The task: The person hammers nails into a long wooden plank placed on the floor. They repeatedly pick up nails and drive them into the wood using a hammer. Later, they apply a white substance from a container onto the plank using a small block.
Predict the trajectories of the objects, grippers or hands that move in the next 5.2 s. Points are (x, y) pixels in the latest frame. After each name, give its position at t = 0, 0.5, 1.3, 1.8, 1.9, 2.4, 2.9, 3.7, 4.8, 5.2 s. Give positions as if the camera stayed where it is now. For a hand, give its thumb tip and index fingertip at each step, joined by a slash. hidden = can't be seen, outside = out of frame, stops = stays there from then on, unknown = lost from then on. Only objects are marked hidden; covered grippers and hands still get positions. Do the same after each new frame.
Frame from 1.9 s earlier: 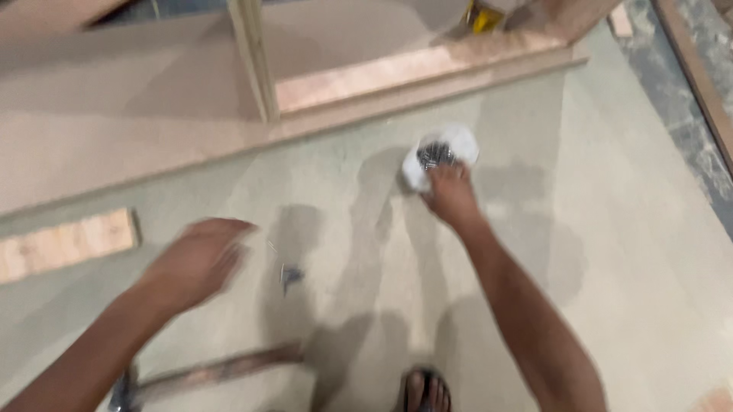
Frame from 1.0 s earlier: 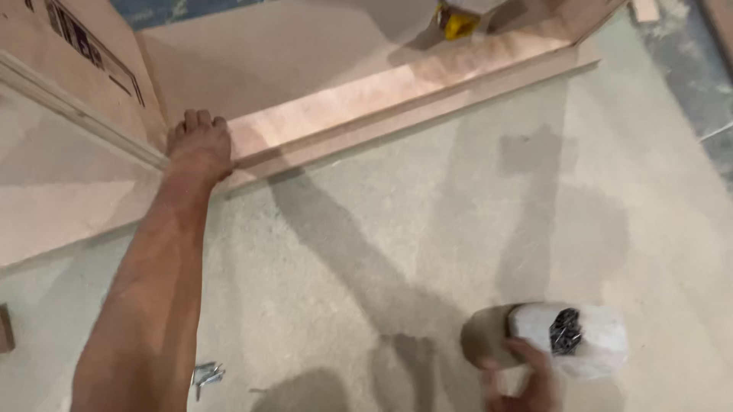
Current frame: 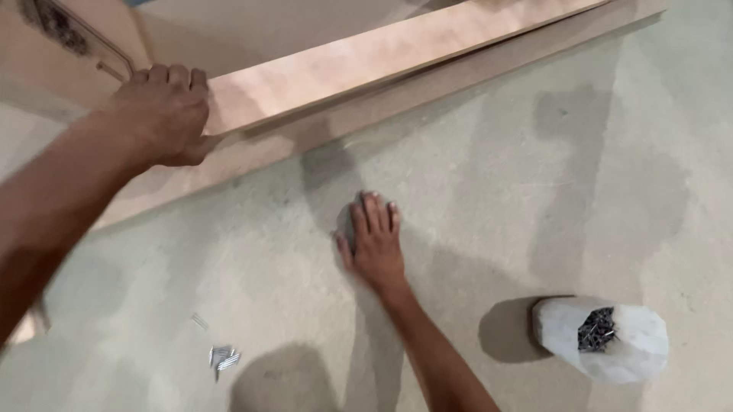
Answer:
long plywood plank: (389, 53) (323, 201) (201, 274) (39, 401) stops
ball-peen hammer: outside outside outside (179, 334) (223, 298) (215, 352) (187, 347) (193, 346) (139, 360) (155, 358)
left hand: (206, 142)/(191, 92) (116, 338)/(94, 288) (65, 382)/(47, 330) outside outside (201, 406)/(209, 386) (6, 395)/(8, 384) (30, 372)/(24, 367) (65, 364)/(33, 361) (86, 363)/outside
right hand: (339, 237)/(356, 205) (297, 300)/(281, 274) outside outside/(174, 382) (219, 392)/(231, 340) outside/(144, 391) outside outside outside outside

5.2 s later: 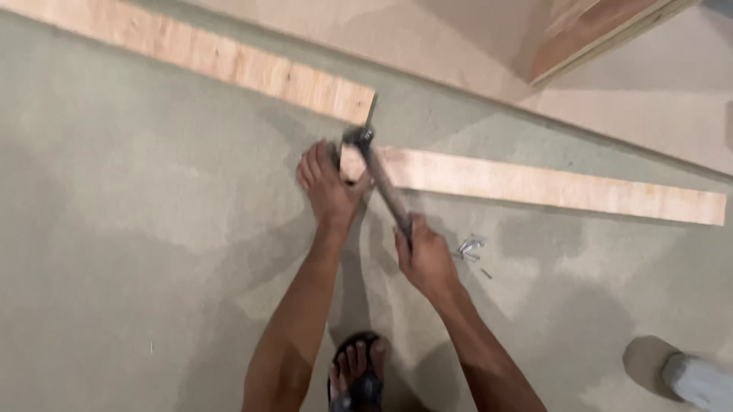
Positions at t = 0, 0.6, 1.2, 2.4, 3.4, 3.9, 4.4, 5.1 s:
long plywood plank: (531, 187) (544, 176) (372, 166) (360, 164) stops
ball-peen hammer: (393, 200) (405, 199) (526, 206) (569, 251) (510, 233) (512, 221) (629, 261) (576, 245)
steel nail: hidden hidden hidden hidden (462, 164) (462, 171) (463, 169) (566, 174)
left hand: (372, 172)/(321, 141) (361, 164)/(327, 144) (335, 191)/(328, 163) (473, 245)/(477, 241) (464, 170)/(463, 165) (461, 176)/(462, 168) (461, 174)/(461, 168) (416, 200)/(428, 186)
right hand: (397, 229)/(406, 221) (404, 230)/(414, 224) (502, 226)/(500, 231) (544, 261)/(536, 268) (494, 251)/(492, 254) (501, 256)/(512, 251) (547, 274)/(551, 267) (521, 270)/(528, 267)

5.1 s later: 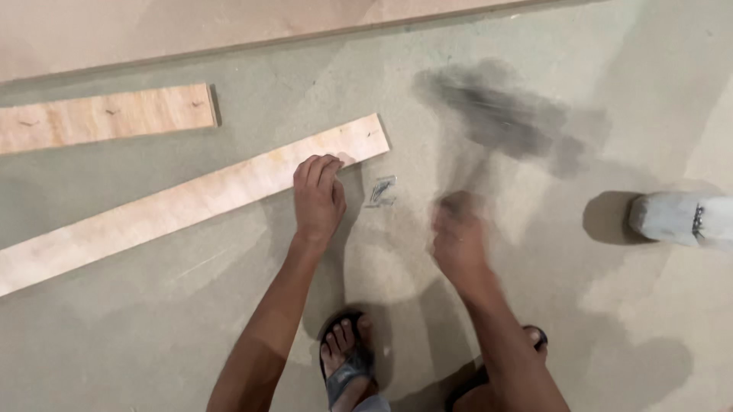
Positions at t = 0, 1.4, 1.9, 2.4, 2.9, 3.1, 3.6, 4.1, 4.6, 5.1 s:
ball-peen hammer: (475, 172) (434, 167) (369, 190) (365, 194) (357, 194) (354, 193) (359, 193) (334, 185) (339, 172) (391, 150)
steel nail: hidden hidden (256, 167) (262, 157) (262, 161) (261, 159) (260, 158) (256, 163) (256, 161) (265, 150)
left hand: (333, 180)/(336, 163) (388, 180)/(387, 169) (287, 163)/(284, 155) (286, 156)/(283, 152) (286, 159)/(281, 154) (284, 160)/(281, 154) (283, 159)/(280, 154) (284, 162)/(279, 156) (284, 162)/(278, 158) (279, 179)/(273, 168)
right hand: (437, 216)/(443, 211) (422, 194)/(423, 201) (362, 210)/(366, 216) (360, 217)/(364, 220) (354, 218)/(363, 224) (356, 217)/(362, 221) (360, 219)/(363, 221) (349, 221)/(358, 209) (345, 216)/(355, 200) (367, 213)/(372, 203)

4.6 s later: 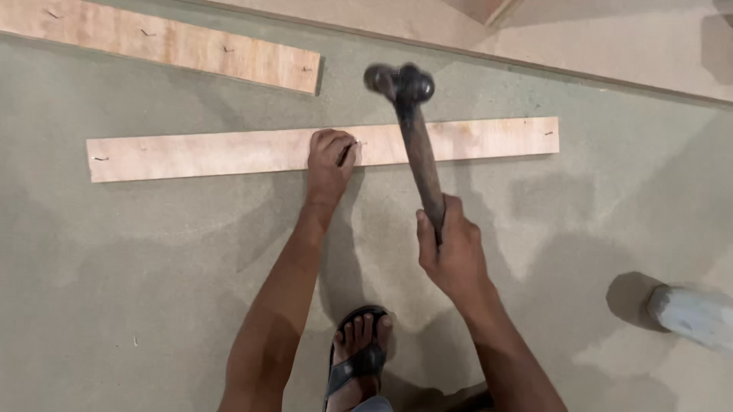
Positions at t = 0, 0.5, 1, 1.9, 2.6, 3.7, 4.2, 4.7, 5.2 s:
ball-peen hammer: (425, 174) (503, 169) (483, 161) (489, 187) (476, 174) (401, 177) (354, 161) (374, 166) (354, 167)
steel nail: (357, 142) (373, 130) stops
steel nail: hidden hidden hidden hidden (406, 171) (296, 131) (288, 131) (287, 145) (295, 133)
left hand: (355, 148)/(352, 142) (346, 163)/(343, 150) (339, 184)/(340, 151) (411, 187)/(413, 180) (395, 177)/(398, 167) (298, 133)/(293, 130) (292, 137)/(290, 131) (289, 151)/(283, 143) (288, 186)/(288, 154)
right hand: (420, 217)/(432, 204) (460, 222)/(465, 213) (445, 214)/(448, 211) (474, 207)/(475, 213) (461, 193)/(459, 200) (394, 202)/(396, 205) (363, 200)/(372, 188) (372, 209)/(380, 194) (366, 206)/(372, 194)

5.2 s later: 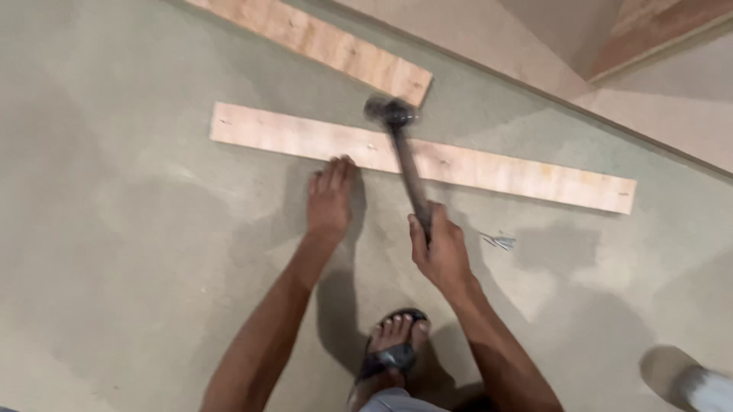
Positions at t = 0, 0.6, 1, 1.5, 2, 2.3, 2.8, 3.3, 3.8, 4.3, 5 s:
ball-peen hammer: (413, 187) (422, 189) (547, 214) (515, 194) (398, 182) (400, 176) (385, 181) (349, 173) (335, 176) (447, 164) (340, 168)
steel nail: hidden hidden hidden (438, 210) (275, 126) (272, 119) (270, 118) (277, 120) (276, 122) (266, 126) (266, 126)
left hand: (341, 193)/(349, 163) (346, 196)/(347, 165) (464, 232)/(475, 222) (428, 213)/(428, 203) (296, 138)/(293, 133) (293, 138)/(291, 134) (297, 139)/(291, 134) (297, 140)/(292, 134) (297, 142)/(292, 136) (332, 193)/(324, 164) (339, 194)/(332, 165)
right hand: (418, 224)/(425, 214) (419, 216)/(423, 217) (522, 231)/(517, 236) (496, 211)/(491, 217) (393, 201)/(393, 209) (394, 196)/(394, 205) (380, 206)/(381, 209) (354, 204)/(361, 195) (347, 210)/(355, 204) (375, 207)/(376, 206) (350, 195)/(359, 193)

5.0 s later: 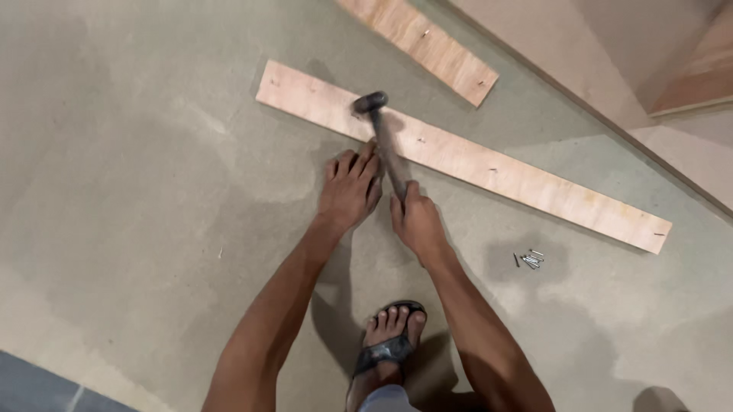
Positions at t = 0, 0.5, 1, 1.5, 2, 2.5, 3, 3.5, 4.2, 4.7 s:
long plywood plank: (460, 158) (446, 155) (386, 143) (379, 143) stops
ball-peen hammer: (392, 162) (471, 180) (577, 256) (602, 289) (589, 282) (567, 275) (540, 269) (546, 251) (550, 262) (539, 255)
left hand: (379, 187)/(378, 157) (414, 176)/(427, 138) (422, 197)/(442, 170) (496, 262)/(498, 256) (498, 245)/(507, 241) (502, 188)/(501, 181) (506, 192)/(506, 186) (500, 195)/(503, 187) (446, 221)/(459, 202) (439, 217)/(457, 196)
right hand: (397, 193)/(405, 192) (450, 204)/(451, 209) (555, 268)/(550, 271) (573, 296)/(569, 299) (561, 292)/(559, 295) (543, 289)/(540, 290) (523, 285)/(520, 286) (533, 285)/(542, 285) (536, 294)/(543, 289) (518, 282)/(525, 283)

